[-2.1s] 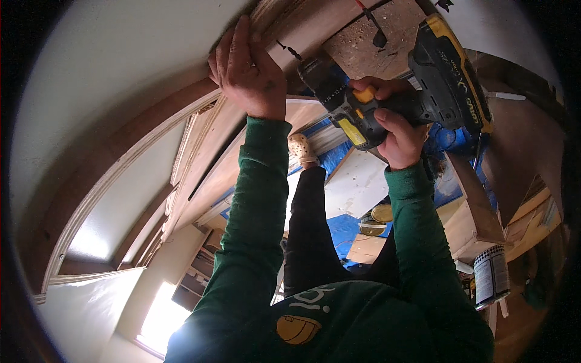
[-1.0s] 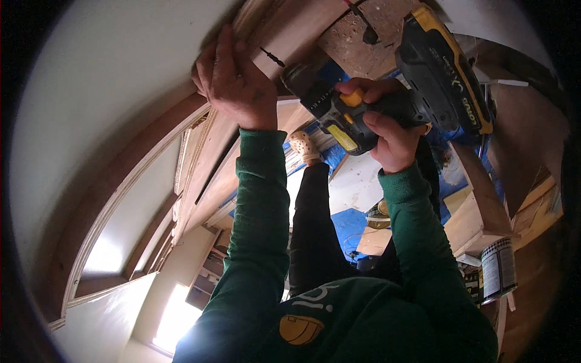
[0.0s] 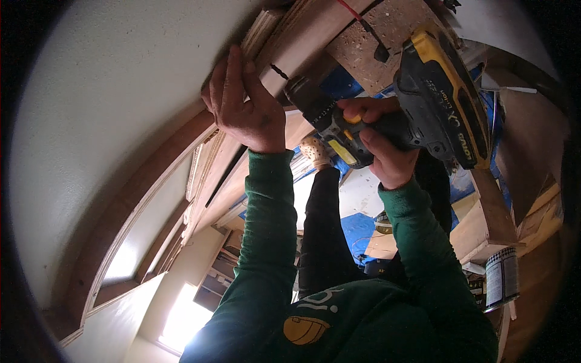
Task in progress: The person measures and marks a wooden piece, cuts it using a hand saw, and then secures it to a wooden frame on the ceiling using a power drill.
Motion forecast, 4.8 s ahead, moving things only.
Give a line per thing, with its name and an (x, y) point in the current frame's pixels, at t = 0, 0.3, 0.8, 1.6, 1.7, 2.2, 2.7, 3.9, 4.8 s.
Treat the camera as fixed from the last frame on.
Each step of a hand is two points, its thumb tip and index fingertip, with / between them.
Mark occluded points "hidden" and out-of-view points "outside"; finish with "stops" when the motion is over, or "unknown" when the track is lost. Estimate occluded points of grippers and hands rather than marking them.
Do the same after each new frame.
yellow and black cordless drill: (392, 123) (389, 121) (385, 123) (385, 123) (386, 122) (382, 121) (385, 109) (392, 115) (391, 103)
left hand: (247, 67)/(238, 50) (246, 67)/(236, 49) (246, 69)/(236, 50) (304, 107)/(335, 102) (306, 107)/(335, 106) (300, 111)/(294, 108) (216, 99)/(238, 100) (221, 98)/(243, 95) (262, 125)/(246, 107)
right hand: (360, 134)/(368, 114) (356, 136)/(363, 116) (353, 136)/(352, 115) (350, 139)/(348, 120) (349, 139)/(346, 116) (349, 138)/(344, 106) (352, 138)/(350, 109) (350, 139)/(347, 113) (356, 124)/(354, 111)

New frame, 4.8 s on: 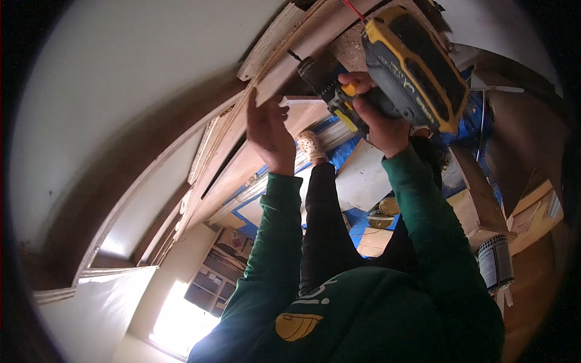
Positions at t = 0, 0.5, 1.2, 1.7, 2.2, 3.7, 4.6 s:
yellow and black cordless drill: (386, 86) (423, 154) (441, 150) (404, 166) (393, 159) (369, 134) (369, 134)
small dark screw: hidden hidden hidden (299, 116) (286, 109) (268, 78) (269, 78)
left hand: (272, 106)/(257, 91) (342, 90)/(336, 88) (374, 84)/(377, 88) (305, 114)/(311, 113) (293, 109)/(299, 107) (273, 81)/(288, 84) (315, 116)/(322, 120)
right hand: (356, 103)/(355, 91) (412, 152)/(412, 149) (429, 160)/(433, 148) (379, 180)/(387, 162) (372, 176)/(376, 156) (335, 148)/(335, 128) (337, 144)/(344, 130)

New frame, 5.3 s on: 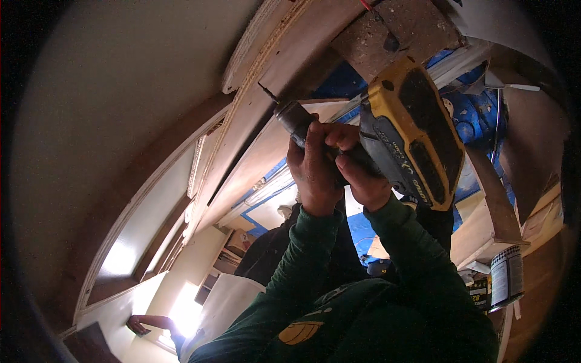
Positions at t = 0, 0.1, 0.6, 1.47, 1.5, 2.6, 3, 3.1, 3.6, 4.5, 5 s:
yellow and black cordless drill: (377, 143) (374, 142) (373, 137) (431, 164) (434, 168) (446, 184) (465, 188) (468, 190) (465, 184) (430, 114) (429, 109)
left hand: (311, 127)/(321, 124) (311, 127)/(320, 123) (306, 121)/(316, 116) (345, 114)/(347, 110) (363, 108)/(359, 104) (377, 147)/(378, 144) (372, 139)/(380, 140) (372, 138)/(380, 139) (372, 132)/(379, 136) (311, 49)/(328, 45) (299, 42)/(322, 36)
right hand: (334, 161)/(333, 136) (333, 160)/(332, 135) (326, 167)/(324, 140) (410, 167)/(411, 157) (418, 169)/(420, 161) (439, 193)/(438, 179) (453, 205)/(455, 185) (455, 206)/(459, 186) (455, 201)/(456, 182) (392, 130)/(397, 108) (391, 121)/(394, 98)

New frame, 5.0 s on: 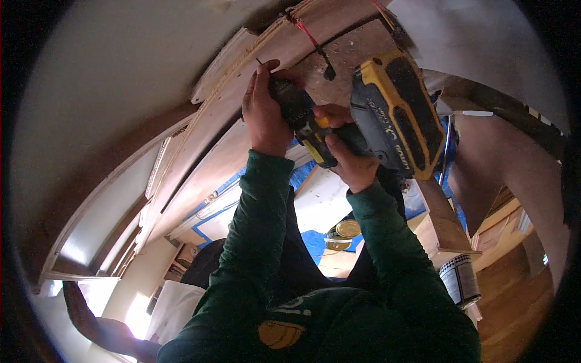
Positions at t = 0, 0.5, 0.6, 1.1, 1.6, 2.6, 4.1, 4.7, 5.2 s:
yellow and black cordless drill: (359, 127) (368, 128) (366, 129) (363, 128) (358, 124) (311, 149) (408, 225) (415, 213) (420, 179)
left hand: (259, 68)/(279, 64) (299, 98)/(307, 101) (299, 97)/(307, 102) (293, 91)/(305, 91) (303, 86)/(301, 92) (272, 101)/(277, 95) (309, 46)/(305, 15) (279, 174)/(273, 153) (244, 206)/(239, 193)
right hand: (325, 137)/(327, 117) (327, 139)/(328, 118) (325, 139)/(328, 121) (327, 135)/(332, 119) (320, 136)/(323, 119) (324, 158)/(330, 128) (394, 250)/(402, 243) (397, 230)/(403, 226) (405, 206)/(417, 195)

